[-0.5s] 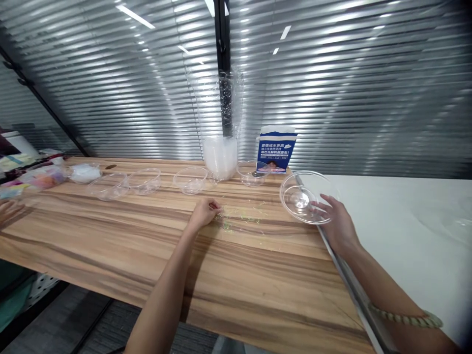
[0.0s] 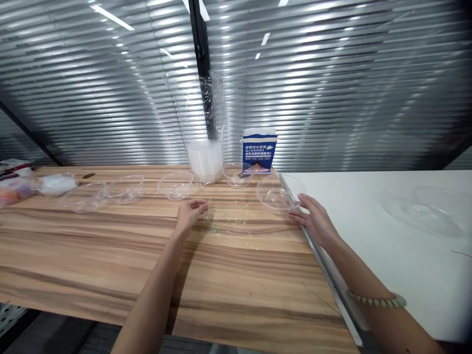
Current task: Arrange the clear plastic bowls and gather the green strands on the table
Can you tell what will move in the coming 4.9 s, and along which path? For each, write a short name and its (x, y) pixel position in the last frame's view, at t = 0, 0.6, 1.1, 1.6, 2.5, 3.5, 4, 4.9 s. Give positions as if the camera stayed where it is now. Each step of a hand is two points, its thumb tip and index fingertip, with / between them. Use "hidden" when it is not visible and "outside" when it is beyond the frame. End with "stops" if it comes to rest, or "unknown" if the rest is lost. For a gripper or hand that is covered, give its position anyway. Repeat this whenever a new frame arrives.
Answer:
clear plastic bowl: (176, 185) (176, 185) (173, 187) (206, 178) (278, 198) (263, 220) (270, 231) (264, 228)
left hand: (211, 205)/(207, 203) (201, 203)/(199, 199) (183, 199)/(187, 199) (204, 199)/(211, 196) (247, 234)/(267, 229) (208, 200)/(211, 200) (202, 212)/(206, 215) (198, 221)/(199, 224)
right hand: (297, 197)/(298, 198) (302, 196)/(302, 192) (302, 198)/(301, 195) (308, 198)/(307, 189) (308, 197)/(297, 180) (286, 212)/(278, 194) (289, 212)/(278, 202) (291, 218)/(279, 206)

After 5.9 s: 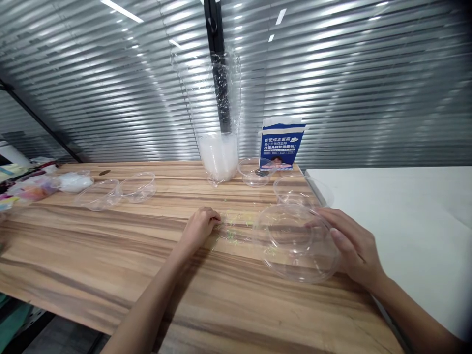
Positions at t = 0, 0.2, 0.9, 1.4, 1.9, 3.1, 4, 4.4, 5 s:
clear plastic bowl: (298, 242) (296, 240) (296, 238) (298, 238) (297, 238) (294, 232) stops
right hand: (330, 231)/(310, 213) (329, 228)/(310, 213) (327, 222)/(309, 212) (328, 222)/(311, 211) (328, 222)/(310, 211) (326, 219)/(308, 212) stops

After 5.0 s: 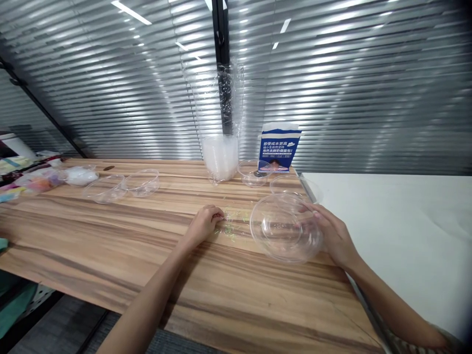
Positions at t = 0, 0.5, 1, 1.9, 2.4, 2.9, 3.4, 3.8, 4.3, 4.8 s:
clear plastic bowl: (286, 226) (286, 229) (285, 230) (284, 232) (279, 233) (251, 230) (237, 231) (254, 237) (284, 230) (275, 230)
left hand: (220, 216)/(225, 219) (219, 218)/(224, 220) (220, 219)/(224, 221) (220, 218)/(225, 221) (220, 218)/(225, 221) (221, 218)/(224, 222) (224, 216)/(225, 221) (222, 213)/(227, 213) (224, 215)/(226, 213) (250, 224)/(257, 222)

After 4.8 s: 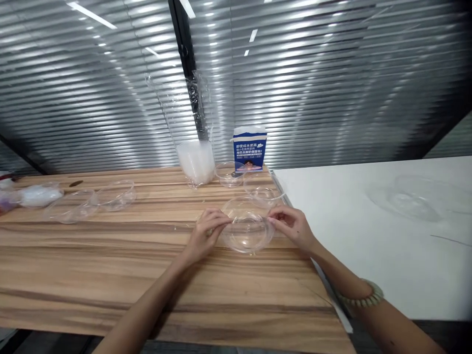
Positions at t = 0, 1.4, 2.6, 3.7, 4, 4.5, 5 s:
clear plastic bowl: (247, 225) hidden (288, 222) (289, 222) (289, 222) (286, 221) (281, 223)
left hand: (224, 223)/(231, 220) (203, 219)/(203, 219) (205, 219)/(212, 212) (189, 222)/(190, 221) (198, 224)/(197, 224) (203, 226)/(204, 226) (200, 228)/(203, 229)

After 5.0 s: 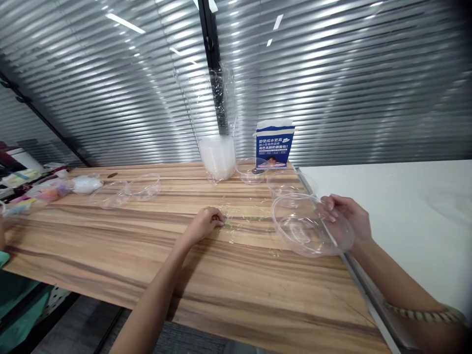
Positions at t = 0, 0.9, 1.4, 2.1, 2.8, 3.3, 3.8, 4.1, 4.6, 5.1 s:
clear plastic bowl: (311, 225) (310, 224) (309, 223) (308, 225) (298, 231) (301, 233) (301, 235) (300, 231) stops
small green strands: (229, 224) (229, 224) (229, 224) (228, 227) (233, 225) (284, 224) hidden hidden hidden hidden
left hand: (221, 223)/(224, 223) (210, 201)/(207, 198) (226, 221)/(219, 227) (223, 233)/(221, 232) (227, 228)/(227, 232) (279, 224)/(280, 227) (288, 220)/(300, 214) (236, 226)/(236, 228) (233, 238)/(235, 241) (238, 233)/(239, 235)
right hand: (331, 197)/(336, 210) (331, 196)/(335, 210) (332, 195)/(336, 209) (329, 197)/(334, 210) (321, 198)/(323, 213) stops

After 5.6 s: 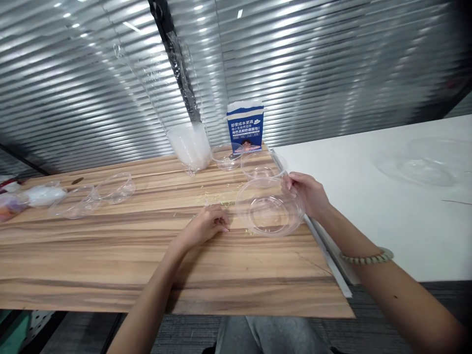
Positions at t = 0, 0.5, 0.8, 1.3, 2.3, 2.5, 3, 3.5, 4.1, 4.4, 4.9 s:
clear plastic bowl: (269, 206) (274, 196) (270, 202) (289, 199) (290, 199) (289, 199) (283, 207) stops
left hand: (226, 227)/(226, 228) (223, 227)/(223, 230) (242, 205)/(237, 209) (257, 194)/(256, 194) (259, 224)/(255, 225) (253, 213)/(250, 216) (258, 201)/(262, 203) (223, 195)/(225, 199) (219, 210)/(225, 212) stops
right hand: (288, 175)/(291, 188) (299, 167)/(300, 180) (295, 170)/(295, 182) (304, 165)/(310, 179) (307, 165)/(314, 179) (307, 165)/(313, 179) (295, 171)/(301, 185) stops

